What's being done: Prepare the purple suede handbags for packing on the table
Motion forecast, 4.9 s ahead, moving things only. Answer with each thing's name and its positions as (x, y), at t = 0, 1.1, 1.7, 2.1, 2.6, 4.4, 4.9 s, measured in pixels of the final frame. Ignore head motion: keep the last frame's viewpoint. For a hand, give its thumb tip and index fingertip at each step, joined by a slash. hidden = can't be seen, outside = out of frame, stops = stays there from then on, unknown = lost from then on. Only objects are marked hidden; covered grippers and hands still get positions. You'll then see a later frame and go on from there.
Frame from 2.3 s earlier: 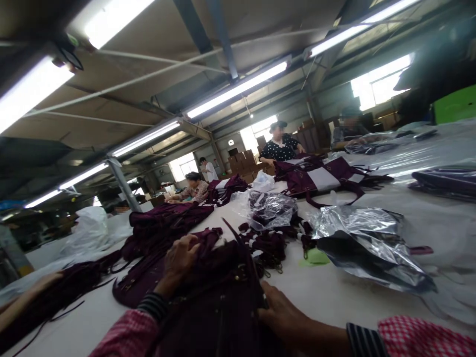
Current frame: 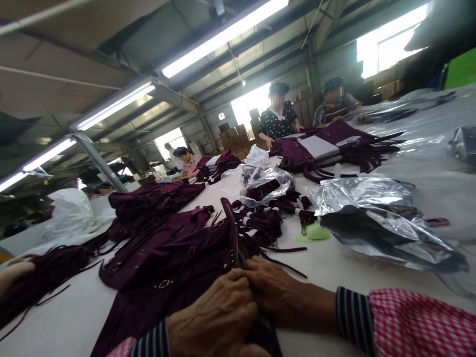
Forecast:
purple suede handbag with brass buckles: (178, 293) (152, 320) (154, 307) (157, 324) (147, 335) (160, 297) hidden
left hand: (264, 347)/(257, 308) (212, 297)/(209, 295) (214, 292)/(217, 293) (215, 312)/(216, 312) (219, 305)/(225, 298) (207, 312)/(222, 294) unknown
right hand: (246, 299)/(242, 295) (231, 272)/(228, 278) (230, 270)/(227, 273) (231, 269)/(227, 269) (233, 299)/(233, 304) (309, 236)/(306, 241) (301, 235)/(303, 240)

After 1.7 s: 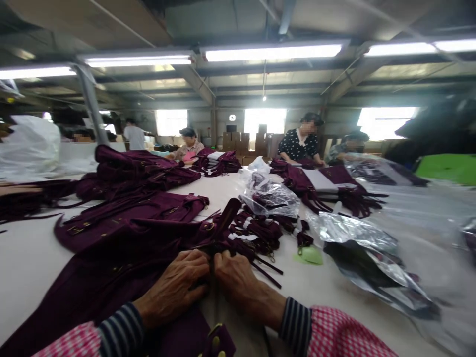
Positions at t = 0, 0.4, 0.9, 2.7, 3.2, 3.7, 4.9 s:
purple suede handbag with brass buckles: (138, 283) (140, 302) (129, 311) (149, 274) hidden hidden (154, 287)
left hand: (208, 284)/(210, 287) (209, 305)/(209, 305) (212, 299)/(220, 293) (193, 304)/(218, 289) unknown
right hand: (224, 267)/(219, 270) (225, 267)/(220, 265) (228, 296)/(228, 302) (307, 258)/(302, 262) (298, 254)/(298, 259) (279, 249)/(285, 256) (217, 278)/(217, 273)

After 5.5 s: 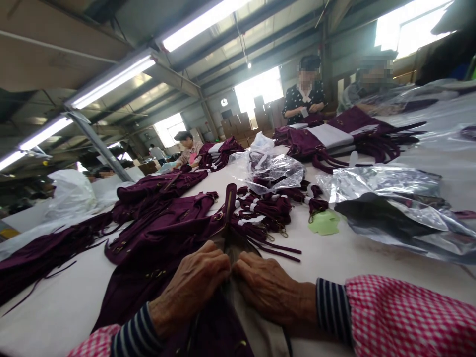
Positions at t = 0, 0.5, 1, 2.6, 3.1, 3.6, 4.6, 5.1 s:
purple suede handbag with brass buckles: (171, 288) (171, 281) (169, 267) hidden hidden (194, 260) (191, 273) (182, 284)
left hand: (229, 269)/(222, 283) (229, 242)/(227, 248) (224, 245)/(224, 255) unknown
right hand: (239, 286)/(238, 282) (246, 308)/(245, 307) (240, 258)/(227, 247) outside (394, 252)/(384, 259) (377, 248)/(374, 255) (369, 274)/(395, 289) outside

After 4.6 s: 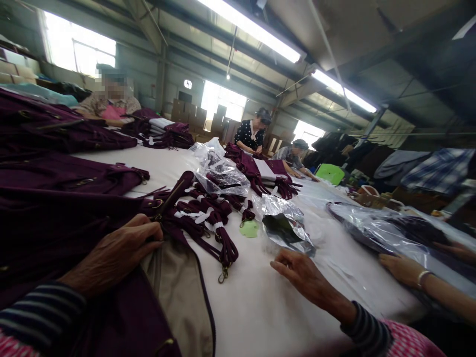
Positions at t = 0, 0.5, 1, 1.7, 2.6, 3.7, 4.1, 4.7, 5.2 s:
purple suede handbag with brass buckles: (82, 268) (53, 285) (44, 291) (32, 292) (31, 299) outside (14, 293) (13, 292) (3, 289)
bundled purple shoulder strap with clasps: (225, 246) (225, 246) (225, 246) (224, 240) (193, 233) (177, 240) (179, 246) (189, 240) (180, 243)
left hand: (160, 239)/(157, 245) (160, 241)/(157, 245) (158, 240)/(156, 245) (156, 235)/(155, 241) (153, 236)/(154, 240) (155, 234)/(154, 230) (160, 249)/(170, 238) (163, 237)/(166, 241) (161, 233)/(163, 240)
right hand: (272, 263)/(281, 272) (285, 310)/(292, 313) (255, 284)/(262, 292) (229, 257)/(226, 268) (183, 251)/(176, 257) (167, 241)/(162, 242) (166, 241)/(168, 245) (202, 226)/(200, 236) (169, 216)/(175, 222)

